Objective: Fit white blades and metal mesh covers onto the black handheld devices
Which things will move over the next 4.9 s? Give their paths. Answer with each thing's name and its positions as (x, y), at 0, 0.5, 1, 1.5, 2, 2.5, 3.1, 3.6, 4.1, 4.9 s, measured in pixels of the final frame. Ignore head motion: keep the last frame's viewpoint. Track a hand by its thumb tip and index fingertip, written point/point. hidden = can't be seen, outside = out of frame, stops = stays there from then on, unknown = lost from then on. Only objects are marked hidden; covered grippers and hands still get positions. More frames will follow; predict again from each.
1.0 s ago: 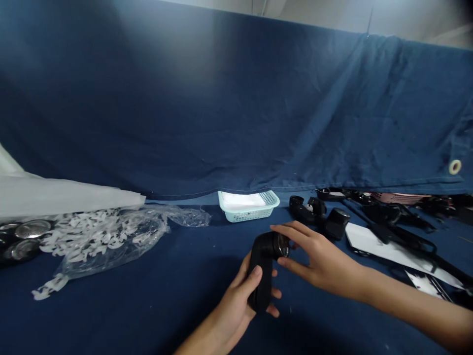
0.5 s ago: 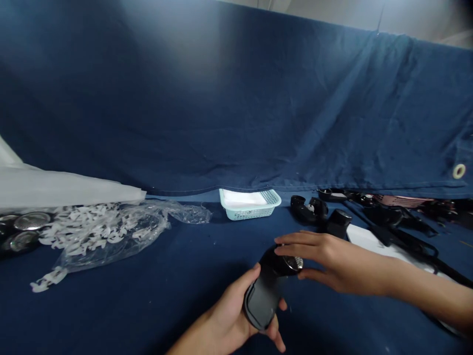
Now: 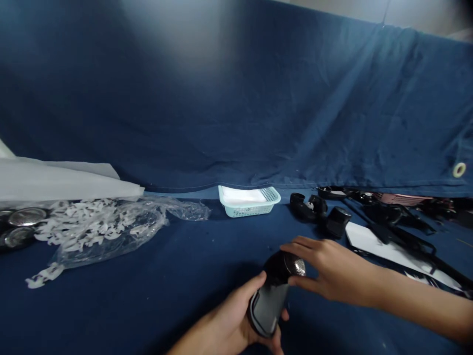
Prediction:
black handheld device with metal mesh head: (273, 291) (265, 266) (270, 286) (270, 271) (266, 268) (269, 269) (263, 267) (262, 264) (262, 264) (263, 270)
left hand: (259, 270)/(288, 308) (274, 293)/(256, 249) (262, 276)/(266, 266) (287, 322)/(260, 250) (278, 304)/(258, 252) (284, 317)/(262, 253) (276, 299)/(256, 252) (277, 298)/(256, 252) (274, 292)/(256, 250) (268, 282)/(260, 254)
right hand: (294, 277)/(278, 249) (291, 264)/(280, 235) (308, 268)/(278, 257) (286, 239)/(283, 246) (288, 261)/(276, 234) (286, 243)/(281, 246) (282, 258)/(274, 234) (283, 253)/(279, 238) (277, 233)/(270, 225) (277, 246)/(269, 223)

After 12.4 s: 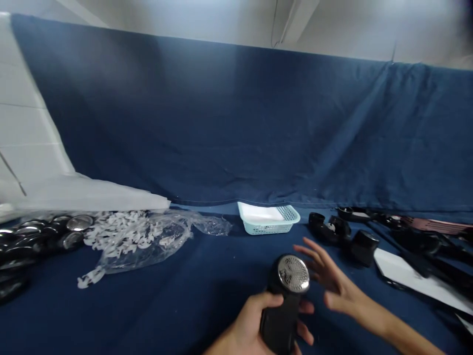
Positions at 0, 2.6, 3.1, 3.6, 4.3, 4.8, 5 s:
black handheld device with metal mesh head: (284, 306) (317, 275) (318, 275) (335, 272) (327, 265) (318, 254) (317, 256)
right hand: (321, 286)/(305, 241) (326, 259)/(315, 246) (324, 262)/(315, 245) (333, 253)/(327, 244) (335, 246)/(320, 239) (338, 245)/(325, 239) (334, 247)/(324, 240)

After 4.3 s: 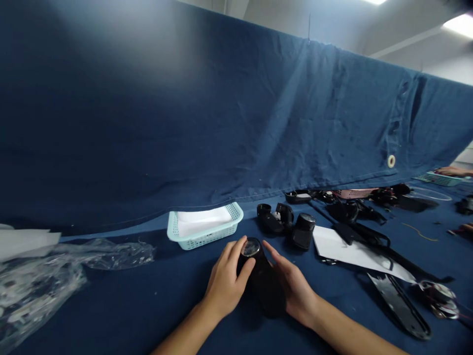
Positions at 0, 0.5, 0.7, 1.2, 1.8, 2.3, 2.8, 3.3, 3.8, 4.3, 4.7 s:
black handheld device with metal mesh head: (265, 277) (257, 265) (256, 268) (261, 272) (262, 276) (261, 277) (262, 278) (265, 284) stops
left hand: (250, 259)/(248, 238) (242, 258)/(240, 235) (244, 255)/(239, 236) (247, 260)/(242, 236) (249, 265)/(246, 238) (248, 266)/(246, 238) (248, 269)/(245, 240) (254, 275)/(250, 243) stops
right hand: (273, 251)/(262, 242) (276, 248)/(266, 242) (272, 252)/(266, 243) (269, 267)/(261, 248) (273, 273)/(259, 245) (273, 275)/(260, 245) (273, 274)/(260, 246) (275, 266)/(263, 248) (275, 265)/(262, 248) (275, 268)/(260, 247) (275, 271)/(259, 246)

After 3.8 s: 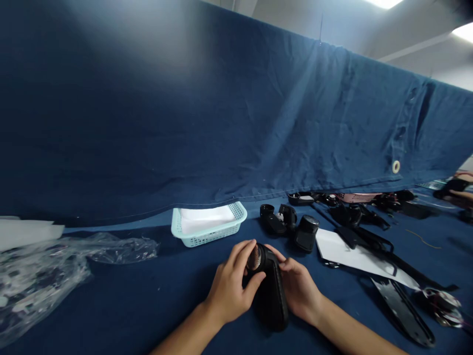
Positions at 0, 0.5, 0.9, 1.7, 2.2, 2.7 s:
black handheld device with metal mesh head: (270, 285) (269, 285) (268, 284) (262, 279) (253, 275) (250, 284)
left hand: (259, 274)/(257, 243) (259, 274)/(257, 242) (259, 273)/(256, 242) (249, 268)/(247, 243) (239, 276)/(239, 242) (233, 264)/(244, 243)
right hand: (280, 266)/(266, 248) (279, 269)/(264, 247) (280, 271)/(263, 246) (274, 277)/(262, 245) (273, 265)/(265, 243) (271, 266)/(263, 247)

